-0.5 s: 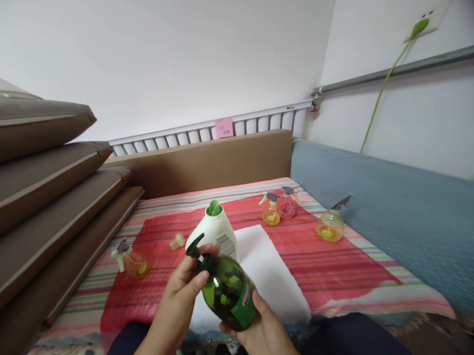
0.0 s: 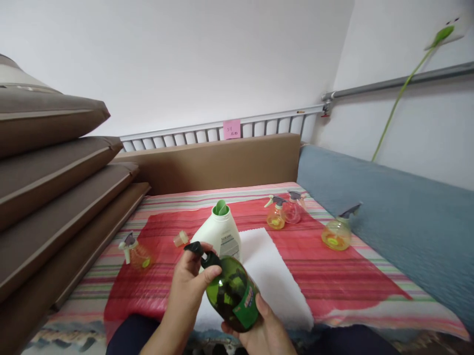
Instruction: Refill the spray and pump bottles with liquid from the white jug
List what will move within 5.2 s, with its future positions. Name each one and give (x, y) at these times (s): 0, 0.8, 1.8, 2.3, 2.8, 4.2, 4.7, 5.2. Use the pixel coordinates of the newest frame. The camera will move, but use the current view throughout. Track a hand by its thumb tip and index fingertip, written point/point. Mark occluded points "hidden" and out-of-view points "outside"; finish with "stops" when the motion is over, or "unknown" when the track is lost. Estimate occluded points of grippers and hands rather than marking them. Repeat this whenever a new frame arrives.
dark green bottle with green label: (233, 294) (236, 295) (293, 263) (266, 211) (278, 196) (271, 192) (269, 191) (267, 189)
black pump head with tube: (203, 255) (173, 248) (184, 257) (177, 260) stops
white jug with green spout: (219, 236) (219, 236) (219, 236) (215, 244) (224, 244) stops
left hand: (215, 266)/(209, 248) (171, 244)/(165, 237) (188, 255)/(184, 256) (206, 249)/(207, 233) (213, 242)/(216, 229) stops
right hand: (256, 291)/(238, 282) (256, 289)/(236, 290) (311, 255)/(292, 248) (282, 202)/(272, 202) (292, 183)/(281, 185) (276, 180)/(273, 179) (272, 178)/(271, 176) (267, 177)/(268, 172)

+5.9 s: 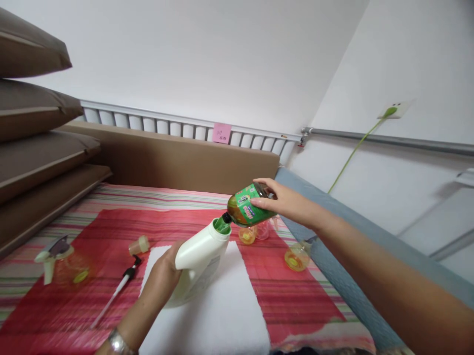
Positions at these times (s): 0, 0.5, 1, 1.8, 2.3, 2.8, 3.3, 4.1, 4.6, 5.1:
dark green bottle with green label: (252, 204) (233, 203) (218, 204) (226, 200) (259, 275) (210, 340) (209, 344) (201, 345) outside outside
black pump head with tube: (130, 273) (130, 273) (130, 273) (128, 274) (127, 275) (106, 251) (129, 276) (155, 303) (153, 310) (166, 312)
white jug with green spout: (197, 262) (194, 265) (187, 266) (189, 260) stops
left hand: (182, 261)/(188, 243) (178, 263)/(184, 245) (173, 265)/(180, 246) (143, 257)/(147, 246) (132, 272)/(128, 274) (109, 261)/(106, 246) (142, 278)/(125, 264) (154, 311)/(156, 287) (168, 318)/(164, 290) (168, 341)/(176, 278)
right hand: (250, 200)/(251, 183) (229, 211)/(227, 180) (217, 207)/(217, 178) (226, 194)/(231, 175) (272, 265)/(256, 263) (232, 320)/(210, 327) (236, 327)/(208, 326) outside/(218, 304) outside/(209, 319) (227, 349)/outside

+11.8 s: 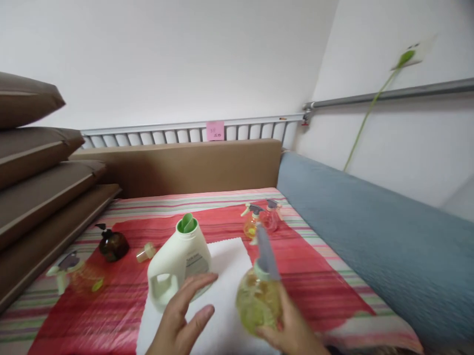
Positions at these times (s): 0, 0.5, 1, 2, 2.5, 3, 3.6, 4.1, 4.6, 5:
large yellow-green ribbed spray bottle: (259, 302) outside outside outside outside outside outside outside outside (242, 283)
grey trigger spray head with tube: (265, 252) (158, 315) (140, 281) (133, 297) (131, 300) (155, 288) (89, 304) outside outside (115, 291)
left hand: (211, 304)/(215, 278) (154, 345)/(183, 313) (130, 324)/(144, 284) (134, 340)/(153, 296) outside/(142, 279) outside/(84, 321) (123, 333)/(135, 296) (47, 331)/(67, 291) outside/(8, 289) (141, 288)/(140, 279)
right hand: (264, 324)/(265, 272) outside/(158, 324) outside/(146, 307) outside/(144, 330) outside/(143, 339) outside/(146, 331) outside/(138, 321) outside/(162, 321) outside/(182, 314) (239, 311)/(238, 252)

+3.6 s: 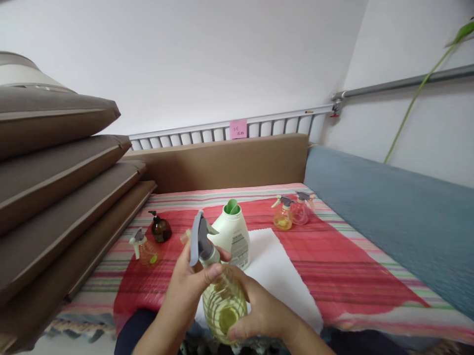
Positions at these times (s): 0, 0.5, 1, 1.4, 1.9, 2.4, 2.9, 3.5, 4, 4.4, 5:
white jug with green spout: (230, 238) (230, 238) (230, 238) (230, 238) (223, 244) (235, 241) (239, 238) stops
large yellow-green ribbed spray bottle: (225, 306) (233, 301) (251, 303) (287, 253) (271, 210) (287, 200) (293, 198) (294, 198) (292, 196) (292, 194) (288, 192)
grey trigger spray head with tube: (201, 242) (165, 243) (128, 229) (183, 256) (201, 249) (212, 243) (217, 240) stops
left hand: (222, 263)/(216, 248) (186, 251)/(184, 235) (163, 238)/(160, 227) (199, 256)/(194, 251) (211, 252)/(205, 243) (218, 246)/(214, 241) (220, 244)/(219, 239) stops
right hand: (234, 350)/(214, 269) (239, 342)/(226, 275) (260, 342)/(240, 273) (288, 273)/(278, 231) (274, 227)/(267, 196) (295, 212)/(281, 188) (299, 208)/(286, 187) (303, 205)/(284, 187) (303, 200)/(282, 184) (304, 198)/(281, 184) (307, 191)/(278, 183)

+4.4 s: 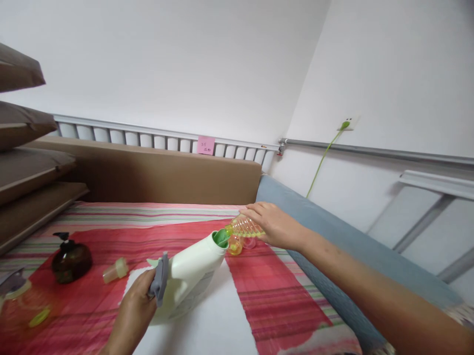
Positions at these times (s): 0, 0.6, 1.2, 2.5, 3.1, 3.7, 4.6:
white jug with green spout: (190, 276) (189, 278) (185, 278) (167, 286) (171, 279) stops
large yellow-green ribbed spray bottle: (248, 226) (245, 224) (233, 221) (212, 225) (179, 348) outside outside
grey trigger spray head with tube: (159, 278) (158, 280) (154, 284) (132, 292) outside outside (84, 325)
left hand: (161, 285)/(162, 278) (159, 286)/(161, 278) (160, 289)/(159, 277) (143, 299)/(141, 287) (53, 293)/(57, 277) (42, 316)/(56, 284) (112, 348)/(127, 320)
right hand: (258, 230)/(240, 213) (261, 225)/(237, 212) (247, 219)/(225, 213) (229, 228)/(209, 208) outside/(184, 308) outside/(174, 318) (185, 322)/(163, 331)

